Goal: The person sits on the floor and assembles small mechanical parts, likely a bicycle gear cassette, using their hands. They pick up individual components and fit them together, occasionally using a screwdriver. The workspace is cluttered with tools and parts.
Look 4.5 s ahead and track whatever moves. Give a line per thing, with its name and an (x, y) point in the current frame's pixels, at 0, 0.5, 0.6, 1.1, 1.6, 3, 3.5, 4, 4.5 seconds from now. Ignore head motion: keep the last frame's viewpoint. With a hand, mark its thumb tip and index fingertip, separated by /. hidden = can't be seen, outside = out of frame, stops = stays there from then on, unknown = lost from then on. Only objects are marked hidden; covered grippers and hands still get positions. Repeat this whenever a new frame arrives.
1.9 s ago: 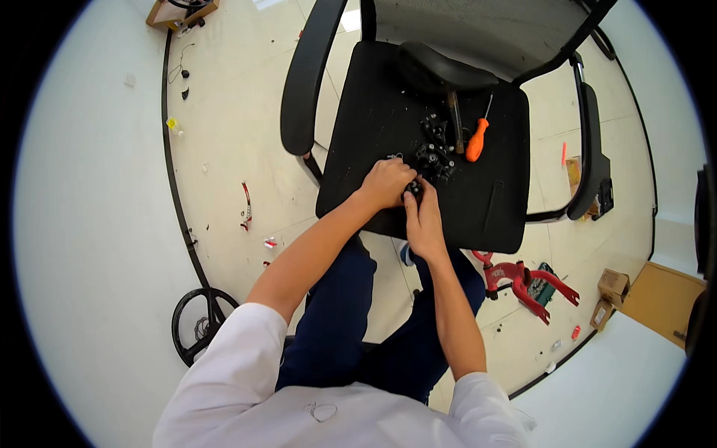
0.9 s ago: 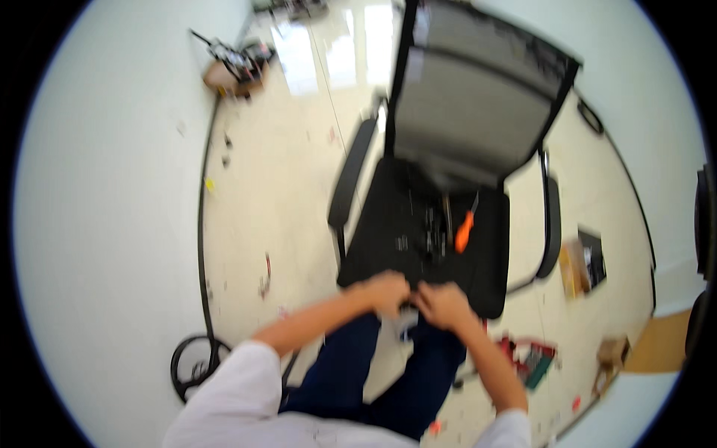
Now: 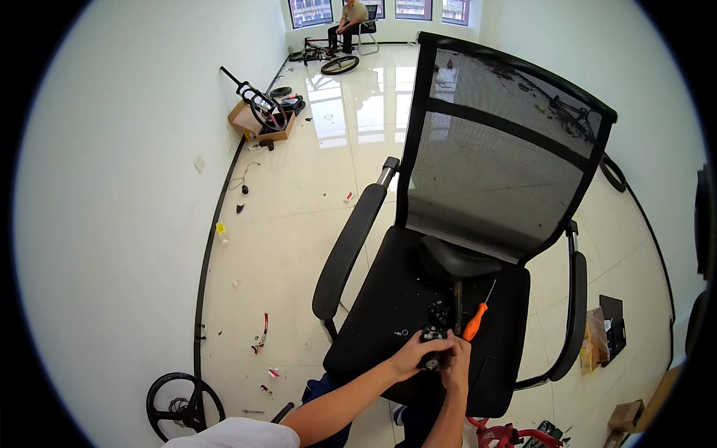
black bicycle brake caliper: (432, 356) (422, 338) (416, 332) (415, 336) (414, 342) (416, 335) (420, 328) (424, 333) (412, 328)
larger black hex key: hidden (437, 334) (434, 328) (427, 346) (448, 332) (420, 358) (429, 342) (441, 322) hidden
left hand: (447, 340)/(452, 345) (430, 323)/(431, 334) (422, 316)/(423, 327) (410, 309)/(418, 328) (422, 316)/(424, 343) (425, 309)/(422, 332) (424, 301)/(425, 327) (430, 306)/(429, 331) (418, 299)/(419, 325)
right hand: (453, 331)/(441, 345) (443, 333)/(434, 342) (437, 334)/(428, 339) (423, 347)/(422, 346) (469, 331)/(468, 325) (482, 335)/(436, 338) (456, 332)/(433, 344) (459, 329)/(441, 336) (474, 331)/(456, 321)

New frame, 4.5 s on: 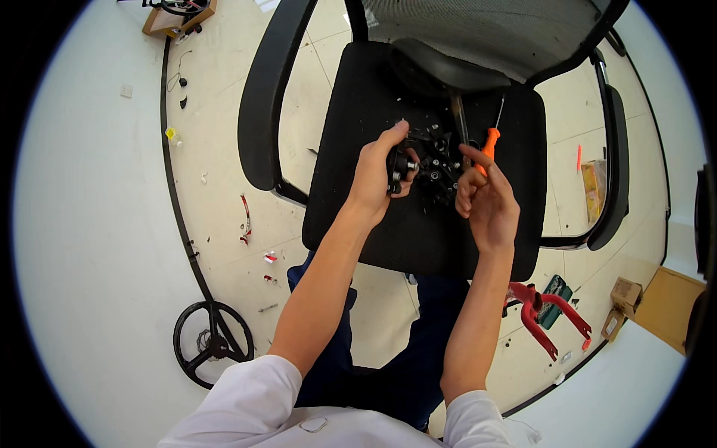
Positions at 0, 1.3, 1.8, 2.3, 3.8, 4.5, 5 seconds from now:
black bicycle brake caliper: (401, 167) (407, 175) (403, 172) (410, 181) stops
larger black hex key: hidden (423, 218) (415, 221) (467, 186) (446, 158) (478, 160) (471, 164)
left hand: (401, 123)/(411, 161) (414, 133)/(417, 167) (408, 136)/(414, 166) (420, 138)/(423, 176) (419, 148)/(417, 184) (440, 176)/(424, 195) (426, 153)/(421, 179)
right hand: (492, 165)/(462, 151) (451, 179)/(455, 187) (409, 229)/(419, 224) (466, 184)/(461, 186) (453, 164)/(462, 146) (458, 174)/(446, 171) (474, 173)/(482, 164)

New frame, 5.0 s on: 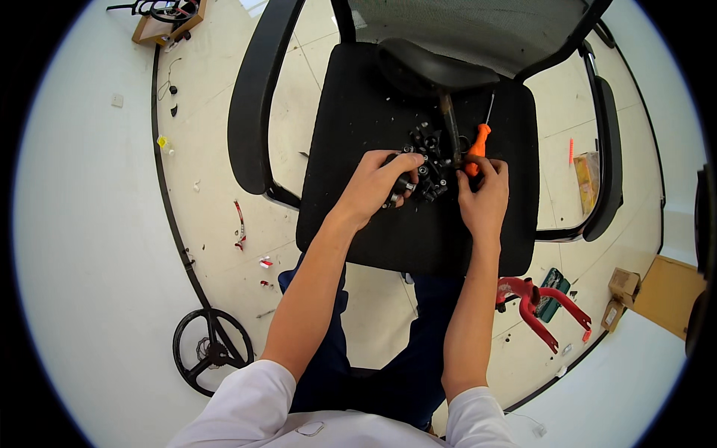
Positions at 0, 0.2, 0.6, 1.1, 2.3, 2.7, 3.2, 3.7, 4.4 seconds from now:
black bicycle brake caliper: (401, 185) (392, 182) (397, 178) (399, 180) (405, 202) (399, 216) (396, 215) (382, 226) (381, 237)
larger black hex key: (462, 162) (470, 164) (444, 191) (438, 161) (441, 187) (434, 207) (430, 205) (416, 219) (410, 230)
left hand: (416, 154)/(413, 180) (403, 146)/(410, 177) (403, 134)/(407, 173) (404, 133)/(413, 175) (427, 160)/(424, 202) (430, 180)/(413, 217) (423, 185)/(407, 225) (410, 198)/(393, 235) (407, 206)/(389, 248)
right hand: (466, 171)/(473, 162) (463, 167)/(472, 165) (456, 161)/(440, 163) (443, 162)/(438, 158) (440, 197)/(444, 184) (436, 217)/(440, 203) (432, 213)/(435, 201) (419, 227)/(421, 215) (412, 236)/(416, 224)

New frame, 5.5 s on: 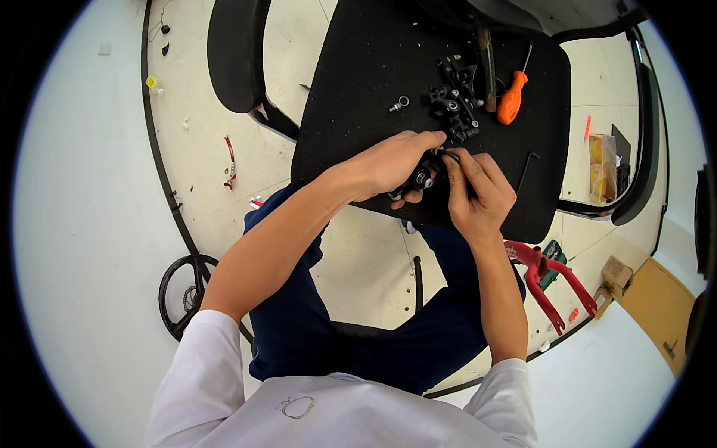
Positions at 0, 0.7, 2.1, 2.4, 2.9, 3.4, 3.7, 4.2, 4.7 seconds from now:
black bicycle brake caliper: (419, 176) (408, 183) (423, 145) (433, 140) (435, 120) (437, 119) (424, 112) (435, 114) (441, 113)
larger black hex key: (451, 156) (435, 169) (478, 145) (479, 189) (464, 129) (467, 107) (482, 125) (492, 120) (492, 120)
smaller black hex key: (524, 174) (524, 174) (524, 174) (524, 174) (524, 174) (524, 174) (525, 174) (527, 175) (477, 127)
left hand: (443, 132)/(428, 172) (432, 150)/(411, 182) (433, 93)/(438, 134) (438, 86)/(447, 127) (430, 63)/(448, 108) (435, 68)/(444, 109) (424, 60)/(431, 101) (430, 58)/(444, 98) (438, 58)/(450, 99)
right hand: (448, 161)/(452, 150) (436, 178)/(438, 163) (490, 145)/(474, 153) (509, 133)/(505, 161) (468, 133)/(456, 149) (461, 135)/(456, 141) (495, 127)/(490, 132) (531, 156)/(533, 163) (477, 123)/(469, 133)

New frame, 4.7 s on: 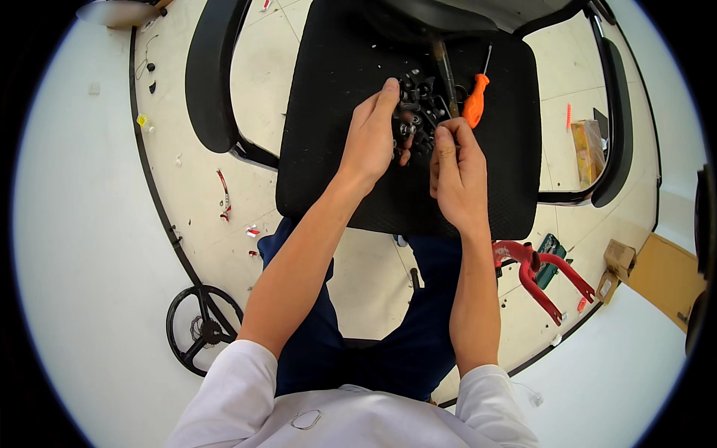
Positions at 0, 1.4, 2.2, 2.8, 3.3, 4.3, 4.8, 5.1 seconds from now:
black bicycle brake caliper: (402, 129) (401, 156) (415, 131) (427, 128) (430, 128) (392, 165) (419, 145) (420, 140)
smaller black hex key: (436, 137) (411, 149) (425, 136) (436, 191) (442, 198) (397, 159) (417, 156) (429, 154)
left hand: (392, 77)/(410, 114) (405, 108)/(419, 145) (403, 92)/(410, 123) (430, 109)/(416, 123) (448, 129)/(424, 131) (391, 116)/(401, 151) (437, 137)/(412, 135) (423, 119)/(414, 135)
right hand: (438, 132)/(433, 143) (409, 152)/(418, 159) (428, 140)/(417, 161) (445, 137)/(431, 161) (442, 144)/(425, 166) (399, 164)/(409, 170) (432, 149)/(419, 175) (433, 146)/(417, 168)

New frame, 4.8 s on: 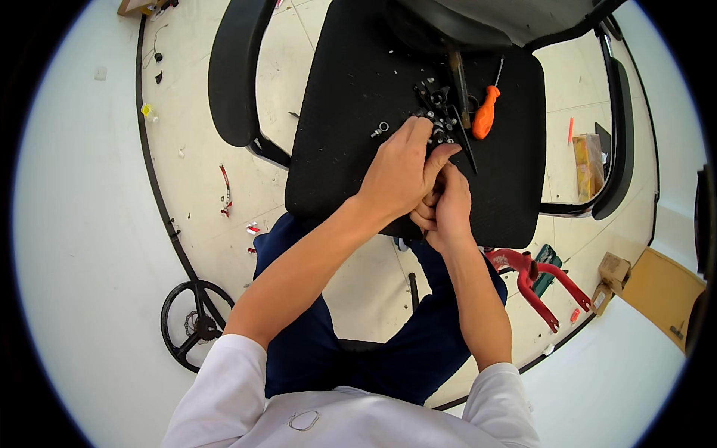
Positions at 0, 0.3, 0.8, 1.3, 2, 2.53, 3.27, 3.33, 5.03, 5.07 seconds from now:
black bicycle brake caliper: (432, 151) (433, 146) (426, 151) (428, 158) (417, 134) (441, 147) (447, 155) (445, 154) (387, 163) (382, 165)
smaller black hex key: (430, 160) (437, 159) (442, 171) (446, 184) (462, 163) (447, 160) (458, 162) (455, 161) hidden hidden
left hand: (450, 145)/(426, 141) (438, 126)/(428, 141) (428, 112)/(423, 141) (448, 122)/(436, 144) (415, 85)/(417, 119) (447, 114)/(446, 136) (448, 98)/(452, 143) (449, 98)/(453, 142) (376, 128)/(383, 156) (373, 132)/(380, 158)
right hand: (444, 155)/(430, 180) (445, 153)/(428, 173) (436, 154)/(430, 171) (450, 149)/(443, 172) (465, 153)/(461, 184) (447, 157)/(436, 185) (471, 146)/(462, 184) (466, 149)/(444, 157) (395, 169)/(399, 178) (393, 171)/(397, 180)

